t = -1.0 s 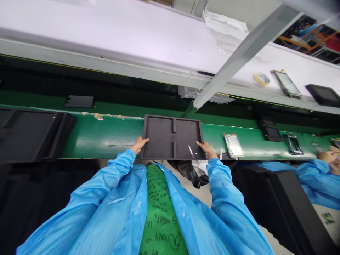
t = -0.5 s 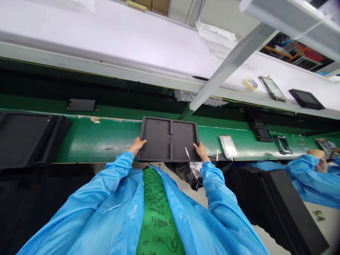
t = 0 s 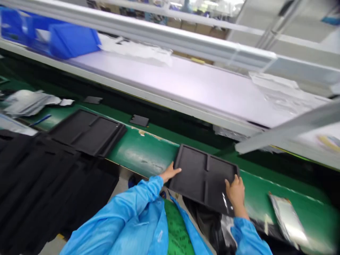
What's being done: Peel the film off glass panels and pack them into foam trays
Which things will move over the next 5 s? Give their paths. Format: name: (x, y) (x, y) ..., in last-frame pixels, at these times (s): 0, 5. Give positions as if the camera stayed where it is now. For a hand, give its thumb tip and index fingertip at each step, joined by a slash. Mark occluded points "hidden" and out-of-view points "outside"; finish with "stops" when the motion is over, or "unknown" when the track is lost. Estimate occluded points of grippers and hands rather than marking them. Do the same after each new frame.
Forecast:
silver-backed display panel: (140, 120) (112, 102)
left hand: (179, 168)/(175, 162) (84, 137)/(88, 138)
right hand: (225, 178)/(232, 173) (119, 104)/(119, 102)

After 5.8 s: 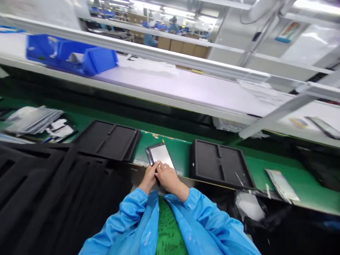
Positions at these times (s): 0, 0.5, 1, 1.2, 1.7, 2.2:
silver-backed display panel: (161, 157) (221, 177) (231, 169) (234, 168) (229, 168) (229, 168)
left hand: (159, 161)/(158, 161) (225, 172)/(224, 176) (230, 181)/(229, 179) (229, 182)/(230, 180) (240, 218)/(234, 217) (288, 241)/(271, 235)

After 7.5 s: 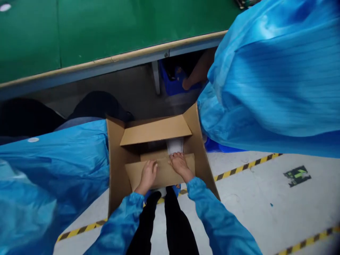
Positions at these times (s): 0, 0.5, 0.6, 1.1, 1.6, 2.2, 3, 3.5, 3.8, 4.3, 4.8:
cardboard box: (158, 156) (152, 165) (152, 165) (151, 165) (149, 163) (150, 164) (151, 165) (154, 165) (158, 162) (166, 159) (166, 159)
stack of glass panels in white sleeves: (175, 147) (175, 147) (175, 147) (175, 147) (185, 167) (186, 167) (184, 166) (184, 164) (182, 162) hidden hidden
left hand: (155, 164)/(157, 162) (175, 163)/(173, 153) (178, 163)/(174, 153) (182, 167)/(179, 152) (181, 171)/(182, 155) (180, 169)/(186, 155) (180, 171)/(187, 159) (181, 165)/(186, 156) (177, 166)/(178, 150) outside unknown
right hand: (169, 162)/(170, 158) (166, 214)/(161, 206) (164, 219)/(161, 204) (159, 221)/(160, 204) (159, 220)/(161, 203) (161, 222)/(162, 204) (162, 221)/(163, 204) (165, 219)/(164, 207) (168, 215)/(166, 201) outside unknown

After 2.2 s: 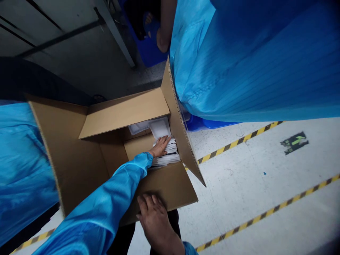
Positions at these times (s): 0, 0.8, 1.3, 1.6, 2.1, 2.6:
cardboard box: (123, 152) (124, 153) (126, 154) (130, 149) (101, 149) (101, 149)
stack of glass panels in white sleeves: (167, 150) (166, 149) (166, 147) (159, 144) hidden hidden
left hand: (166, 152)/(171, 137) (166, 155)/(173, 140) (167, 148)/(172, 137) (158, 151)/(157, 132) unknown
right hand: (136, 216)/(138, 197) (137, 215)/(138, 197) (141, 212)/(141, 199) (142, 208)/(142, 193) unknown

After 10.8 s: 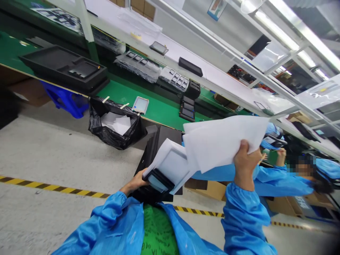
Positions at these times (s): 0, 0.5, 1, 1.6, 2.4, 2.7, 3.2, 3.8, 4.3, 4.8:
stack of glass panels in white sleeves: (167, 169) (106, 155) (81, 132) (94, 101) (131, 93) (124, 90) (113, 82) (116, 96) (131, 99) (129, 93)
bunch of empty white sleeves: (223, 142) (153, 129) (119, 127) (108, 124) stops
white protective sleeve: hidden hidden hidden hidden hidden hidden (128, 86) (163, 107) (159, 101) (159, 101)
white protective sleeve: hidden hidden hidden hidden hidden hidden hidden hidden (139, 99) (174, 49)
left hand: (151, 183)/(153, 172) (86, 172)/(88, 164) (41, 138)/(53, 133) (75, 118)/(83, 114) (114, 108)/(117, 104) (109, 105)/(113, 102) (100, 100)/(102, 98) (100, 99)/(100, 97) (119, 101)/(119, 99) (114, 97)/(116, 95)
right hand: (239, 140)/(238, 142) (164, 120)/(164, 123) (121, 118)/(126, 116) (106, 87)/(104, 85) (145, 79)/(145, 82) (139, 78)/(140, 79) (125, 59)/(129, 66) (172, 104)/(170, 110) (161, 86)/(161, 86) (177, 54)/(185, 43)

